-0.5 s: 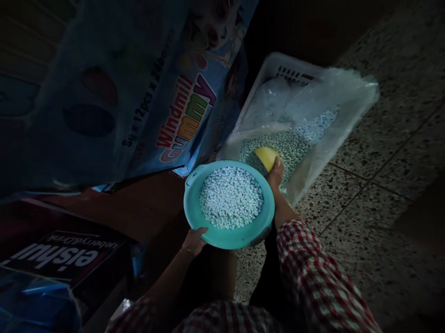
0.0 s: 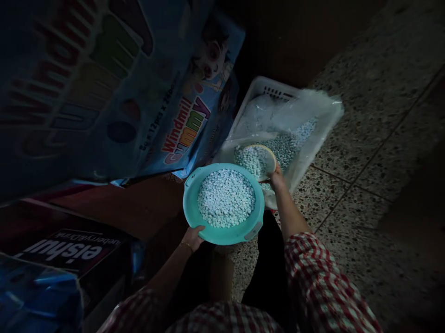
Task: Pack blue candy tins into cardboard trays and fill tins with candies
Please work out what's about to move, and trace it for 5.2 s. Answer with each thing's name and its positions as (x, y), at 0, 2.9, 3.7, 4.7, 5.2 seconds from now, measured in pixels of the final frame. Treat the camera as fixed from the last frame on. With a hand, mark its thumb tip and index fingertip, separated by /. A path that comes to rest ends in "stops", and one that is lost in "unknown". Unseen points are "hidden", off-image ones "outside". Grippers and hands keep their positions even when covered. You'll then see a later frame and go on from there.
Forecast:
teal plastic basin of candies: (224, 203) outside outside outside outside
right hand: (268, 173)/(270, 160) outside outside outside outside

